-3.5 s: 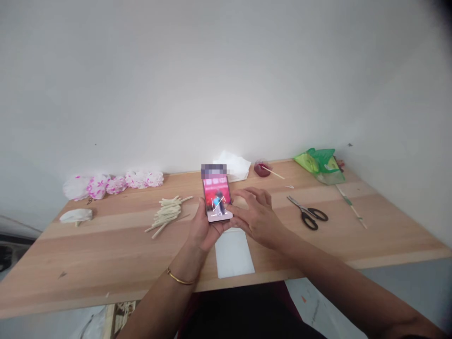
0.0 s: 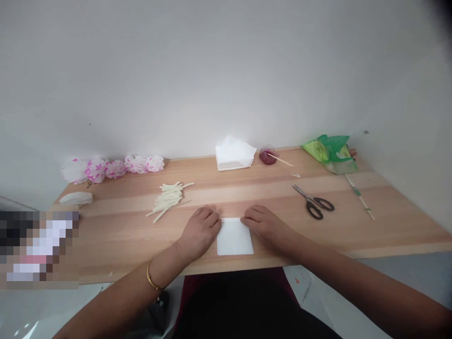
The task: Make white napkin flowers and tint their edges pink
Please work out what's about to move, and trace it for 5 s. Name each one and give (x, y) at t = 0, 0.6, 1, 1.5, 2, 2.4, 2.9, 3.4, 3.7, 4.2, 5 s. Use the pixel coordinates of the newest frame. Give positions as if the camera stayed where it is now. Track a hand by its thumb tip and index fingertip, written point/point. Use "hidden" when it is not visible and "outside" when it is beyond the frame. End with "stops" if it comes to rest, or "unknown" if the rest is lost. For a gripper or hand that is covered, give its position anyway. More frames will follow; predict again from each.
white paper napkin: (234, 236) (236, 237) (236, 237) (235, 238) (234, 239) (235, 238) (236, 230) (231, 213) (228, 212) stops
left hand: (220, 226)/(222, 229) (225, 236)/(228, 231) (229, 238)/(231, 225) (223, 231)/(226, 227) (218, 218)/(214, 223) (215, 222)/(215, 225) (216, 215)/(225, 213) (218, 203)/(220, 206) (217, 224)/(216, 229) (213, 223)/(215, 227) (213, 222)/(211, 226)
right hand: (247, 223)/(243, 228) (247, 227)/(246, 229) (249, 226)/(245, 228) (240, 216)/(250, 224) (243, 219)/(245, 221) (244, 218)/(245, 220) (246, 213)/(243, 214) (245, 202)/(244, 205) (244, 219)/(245, 225) (241, 220)/(246, 225) (243, 220)/(250, 220)

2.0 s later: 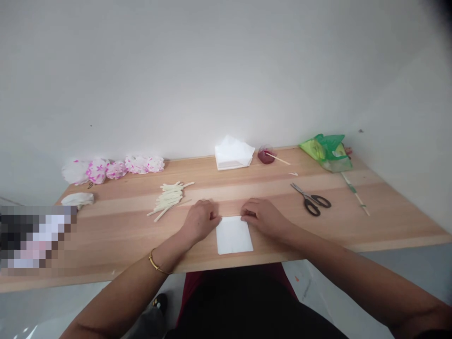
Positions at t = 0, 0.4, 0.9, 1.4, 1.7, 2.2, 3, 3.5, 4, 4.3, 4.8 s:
white paper napkin: (234, 235) (235, 235) (235, 226) (230, 210) (228, 209) (227, 209) (226, 210) (227, 209) stops
left hand: (218, 216)/(214, 221) (215, 220)/(216, 223) (217, 213)/(225, 211) (218, 201)/(220, 204) (217, 221)/(217, 227) (214, 221)/(215, 225) (213, 220)/(211, 224) (213, 220)/(227, 219) (219, 227)/(229, 218) (214, 223)/(224, 216) (218, 225)/(227, 220)
right hand: (243, 217)/(244, 218) (243, 216)/(245, 217) (245, 210)/(242, 211) (244, 200)/(243, 202) (244, 216)/(245, 222) (241, 218)/(245, 222) (243, 218)/(249, 218) (243, 217)/(240, 216) (239, 215)/(239, 219) (244, 217)/(233, 218) (245, 220)/(232, 217)

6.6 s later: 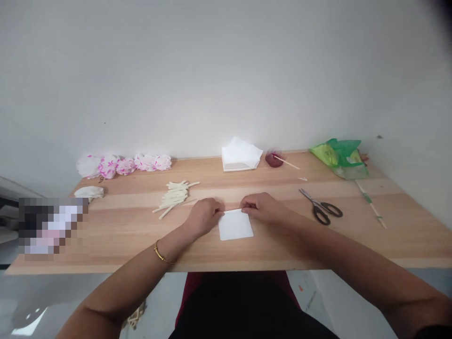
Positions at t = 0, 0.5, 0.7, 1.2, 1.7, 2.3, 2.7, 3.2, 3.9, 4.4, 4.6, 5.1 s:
white paper napkin: (235, 225) (234, 225) (234, 226) (234, 225) (235, 225) (234, 226) (232, 223) (236, 225) (238, 219) (237, 196) (232, 209) (232, 214)
left hand: (221, 213)/(221, 216) (220, 213)/(218, 215) (220, 213)/(219, 217) (221, 220)/(219, 222) (218, 224)/(229, 217) (217, 226)/(228, 221) (211, 223)/(217, 223) (237, 211)/(235, 215) (232, 212)/(238, 214) (225, 200)/(228, 200) (224, 219)/(224, 224) (219, 226)/(219, 230)
right hand: (243, 210)/(242, 212) (242, 211)/(244, 215) (244, 214)/(246, 218) (246, 217)/(243, 219) (246, 221)/(243, 220) (239, 212)/(240, 213) (238, 212)/(242, 213) (243, 209)/(245, 215) (252, 212)/(250, 214) (252, 199)/(249, 201) (249, 217)/(245, 222) (246, 222)/(250, 227)

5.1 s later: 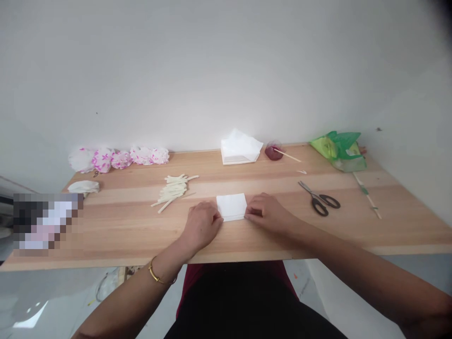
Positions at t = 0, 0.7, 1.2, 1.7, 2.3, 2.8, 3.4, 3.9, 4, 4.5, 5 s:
white paper napkin: (232, 207) (232, 207) (232, 206) (231, 205) (236, 230) (238, 249) (238, 227) stops
left hand: (219, 219)/(219, 223) (218, 216)/(216, 219) (218, 219)/(233, 217) (227, 226)/(234, 221) (238, 272)/(238, 250) (230, 264)/(235, 265) (225, 214)/(226, 215) (222, 214)/(221, 215) (222, 215)/(221, 217) (222, 225)/(231, 221) (228, 228)/(231, 226)
right hand: (246, 214)/(250, 219) (248, 214)/(251, 209) (248, 213)/(242, 218) (247, 214)/(241, 217) (247, 263)/(245, 245) (252, 261)/(252, 263) (247, 211)/(247, 215) (247, 216)/(247, 219) (248, 217)/(247, 219) (257, 220)/(246, 218) (246, 221)/(246, 220)

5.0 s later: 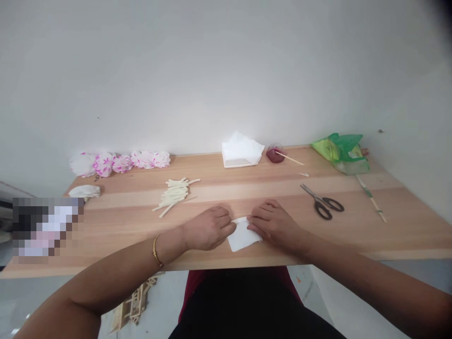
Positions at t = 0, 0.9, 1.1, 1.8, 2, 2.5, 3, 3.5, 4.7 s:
white paper napkin: (242, 234) (247, 232) (247, 232) (243, 233) (242, 233) (246, 235) (246, 234) (245, 229) (236, 217)
left hand: (230, 232)/(234, 230) (239, 229)/(246, 222) (238, 229)/(247, 221) (221, 241)/(227, 231) (216, 216)/(218, 221) (234, 221)/(231, 223) (233, 223)/(235, 223) (234, 218)/(234, 221) (222, 227)/(224, 229)
right hand: (249, 225)/(249, 224) (256, 214)/(250, 217) (255, 216)/(246, 217) (249, 222)/(246, 221) (244, 219)/(245, 221) (246, 217)/(245, 219) (250, 220)/(248, 218) (250, 215)/(247, 217) (250, 224)/(256, 229)

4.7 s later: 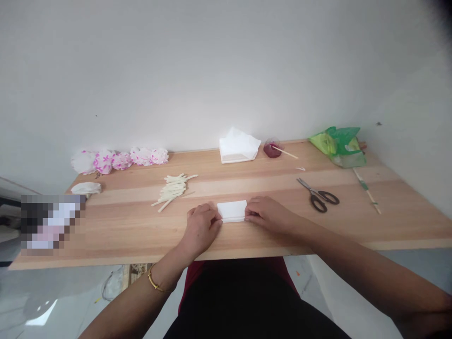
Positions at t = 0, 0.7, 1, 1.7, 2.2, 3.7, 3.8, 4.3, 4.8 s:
white paper napkin: (232, 211) (232, 212) (232, 211) (234, 212) (233, 209) (237, 231) (239, 234) (238, 235) (234, 207)
left hand: (218, 221)/(220, 223) (218, 218)/(217, 223) (218, 218)/(217, 222) (219, 218)/(221, 217) (243, 236)/(248, 222) (237, 257)/(238, 248) (239, 266)/(238, 250) (229, 227)/(232, 225) (225, 199)/(224, 201)
right hand: (245, 217)/(251, 222) (246, 217)/(253, 219) (246, 217)/(253, 218) (246, 220)/(254, 213) (246, 219)/(254, 213) (247, 257)/(245, 245) (247, 263)/(246, 250) (249, 227)/(251, 231) (239, 198)/(240, 200)

